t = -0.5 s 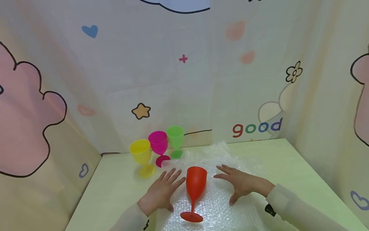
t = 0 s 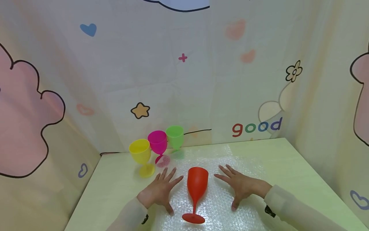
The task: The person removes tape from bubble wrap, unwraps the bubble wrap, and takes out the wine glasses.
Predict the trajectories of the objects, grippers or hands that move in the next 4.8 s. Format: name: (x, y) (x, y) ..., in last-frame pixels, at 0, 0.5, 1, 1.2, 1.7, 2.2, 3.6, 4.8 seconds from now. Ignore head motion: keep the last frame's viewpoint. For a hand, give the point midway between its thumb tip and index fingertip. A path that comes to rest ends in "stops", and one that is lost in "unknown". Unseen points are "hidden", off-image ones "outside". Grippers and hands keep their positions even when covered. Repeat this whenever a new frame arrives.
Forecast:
red plastic wine glass: (197, 190) (197, 190) (197, 190) (197, 190) (197, 190) (199, 192) (184, 168) (139, 160)
left hand: (182, 189) (181, 192) (182, 190) (184, 183) (193, 195) (197, 206) (187, 185) (151, 168)

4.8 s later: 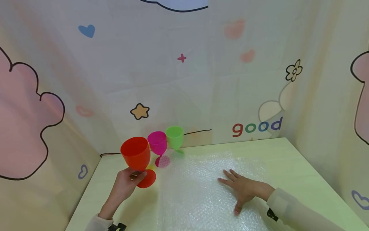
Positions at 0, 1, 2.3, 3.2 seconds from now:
red plastic wine glass: (138, 161) (133, 175) (132, 171) (132, 171)
left hand: (151, 169) (143, 179) (142, 188) (163, 172)

